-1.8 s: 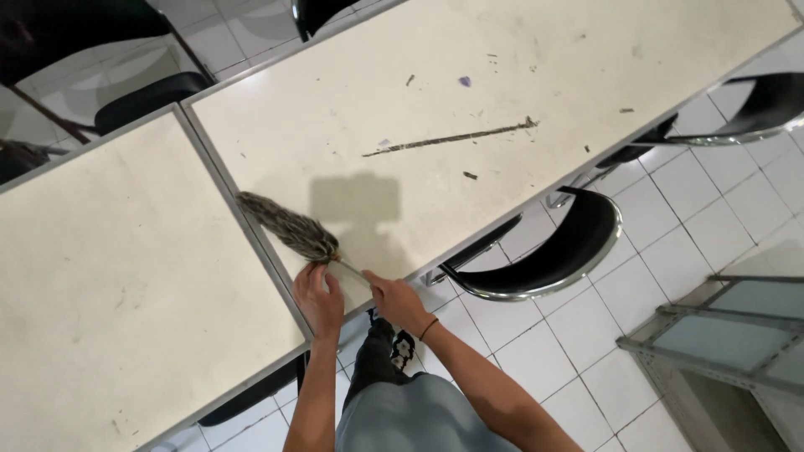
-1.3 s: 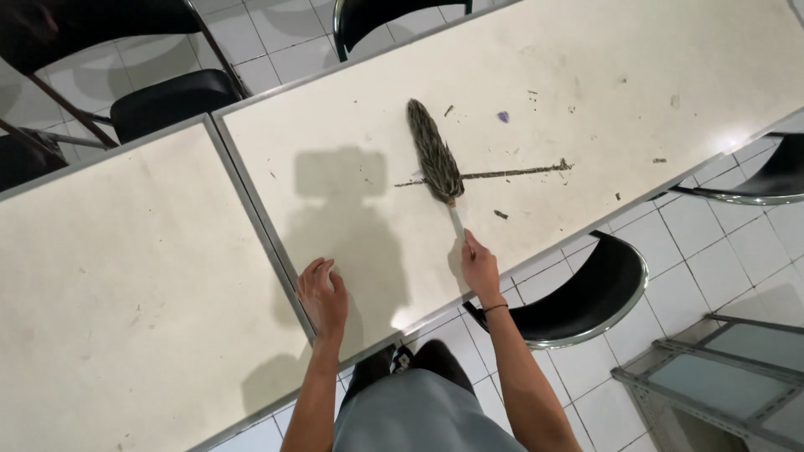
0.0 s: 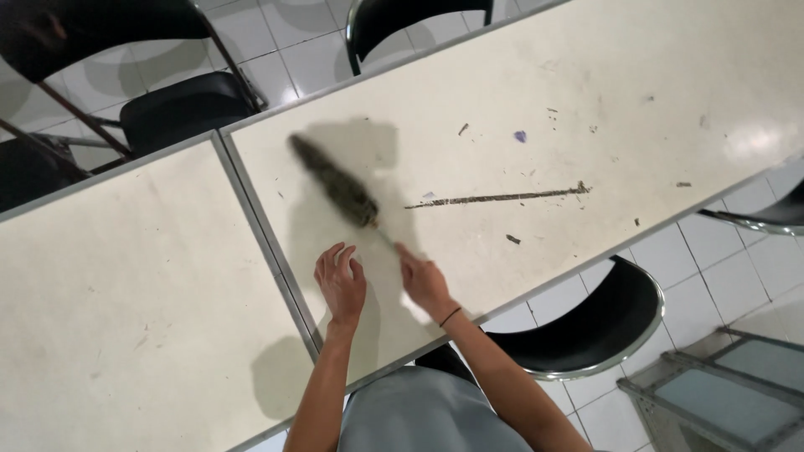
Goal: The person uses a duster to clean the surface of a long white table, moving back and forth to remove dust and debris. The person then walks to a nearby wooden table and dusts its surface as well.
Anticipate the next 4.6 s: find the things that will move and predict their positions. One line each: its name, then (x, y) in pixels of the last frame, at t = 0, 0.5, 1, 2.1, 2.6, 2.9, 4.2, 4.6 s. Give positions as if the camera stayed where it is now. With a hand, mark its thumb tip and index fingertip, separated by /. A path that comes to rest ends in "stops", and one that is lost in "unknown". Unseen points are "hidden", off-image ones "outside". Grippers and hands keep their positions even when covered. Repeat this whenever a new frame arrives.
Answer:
feather duster: (354, 202) (523, 192) (435, 236) (630, 204) (532, 202) (626, 156) (620, 172) (688, 78)
left hand: (350, 263)/(354, 251) (369, 281)/(375, 271) (423, 284)/(429, 274) (534, 287)/(535, 276) (543, 249)/(548, 237) (545, 245)/(549, 232) (640, 207)/(642, 194) (634, 176)/(636, 162)
right hand: (405, 266)/(395, 245) (516, 267)/(519, 251) (476, 302)/(471, 286) (636, 268)/(627, 254) (581, 262)/(573, 244) (640, 224)/(634, 214) (671, 218)/(657, 202) (717, 143)/(704, 128)

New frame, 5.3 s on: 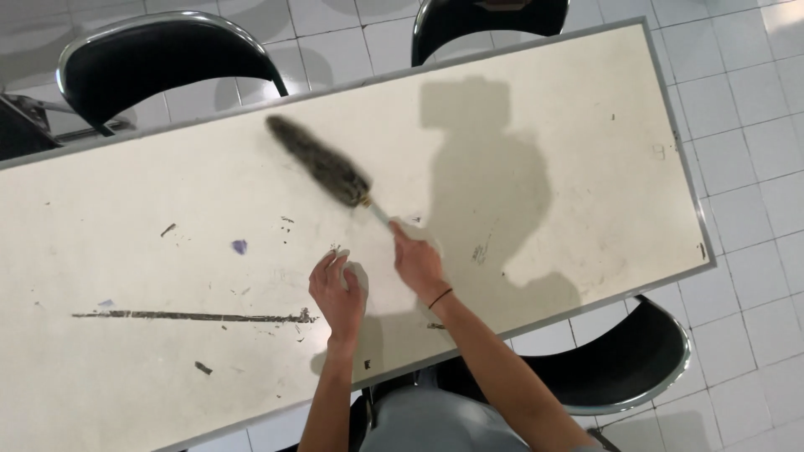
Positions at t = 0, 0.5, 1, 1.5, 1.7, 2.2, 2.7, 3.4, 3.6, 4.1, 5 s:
feather duster: (343, 180) (440, 164) (512, 193) (455, 270) (472, 269) (540, 264) (469, 296) (546, 301) (607, 269) (707, 244) (569, 185)
left hand: (347, 273)/(347, 258) (401, 259)/(405, 246) (435, 292)/(440, 280) (442, 321)/(447, 309) (437, 332)/(442, 321) (424, 350)/(429, 337) (428, 351)/(435, 340) (522, 331)/(524, 317) (543, 336)/(546, 323) (558, 329)/(560, 315) (510, 266)/(512, 256)
right hand: (397, 244)/(389, 224) (468, 244)/(465, 219) (532, 272)/(528, 249) (502, 332)/(495, 311) (518, 337)/(509, 321) (537, 347)/(541, 325) (512, 367)/(505, 350) (600, 356)/(585, 342) (636, 339)/(627, 322) (694, 317)/(689, 298) (597, 255)/(588, 235)

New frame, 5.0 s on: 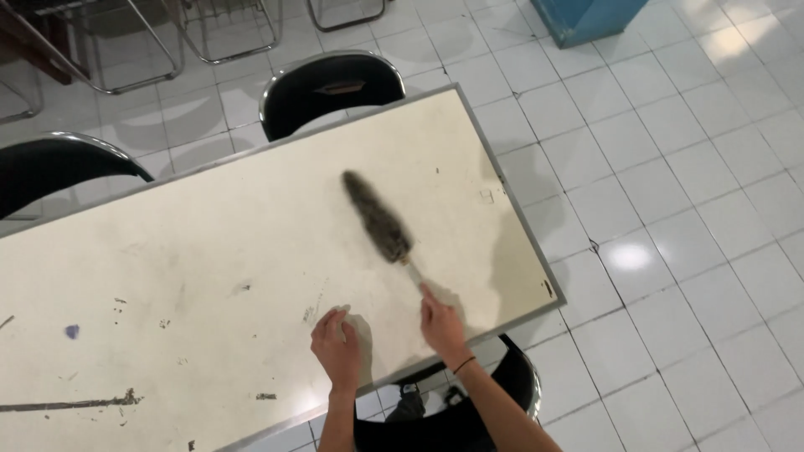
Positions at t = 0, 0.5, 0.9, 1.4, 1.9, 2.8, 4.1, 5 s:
feather duster: (389, 236) (338, 219) (475, 148) (518, 196) (550, 232) (663, 214) (625, 32) outside
left hand: (341, 321)/(343, 311) (344, 309)/(346, 299) (395, 283)/(397, 272) (455, 283)/(456, 275) (484, 313)/(484, 302) (607, 264)/(597, 253) (592, 70)/(581, 68) outside
right hand: (426, 302)/(419, 283) (391, 270)/(378, 254) (495, 216)/(489, 200) (543, 267)/(539, 248) (579, 309)/(570, 302) (698, 290)/(681, 293) (666, 85)/(651, 93) outside

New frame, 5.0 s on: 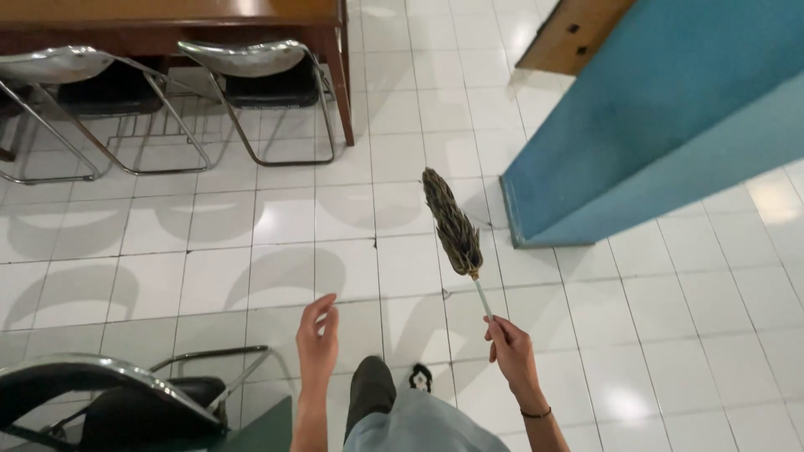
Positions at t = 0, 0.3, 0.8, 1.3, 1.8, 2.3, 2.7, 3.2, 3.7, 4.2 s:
feather duster: (462, 246) (431, 170) (429, 57) outside outside outside outside outside outside outside
left hand: (331, 308)/(333, 294) (306, 245)/(308, 238) (336, 85)/(341, 83) (361, 16)/(364, 16) outside outside outside outside outside outside
right hand: (491, 321)/(479, 322) (462, 237)/(454, 240) (445, 120)/(442, 119) (462, 25)/(453, 32) outside outside outside outside outside outside

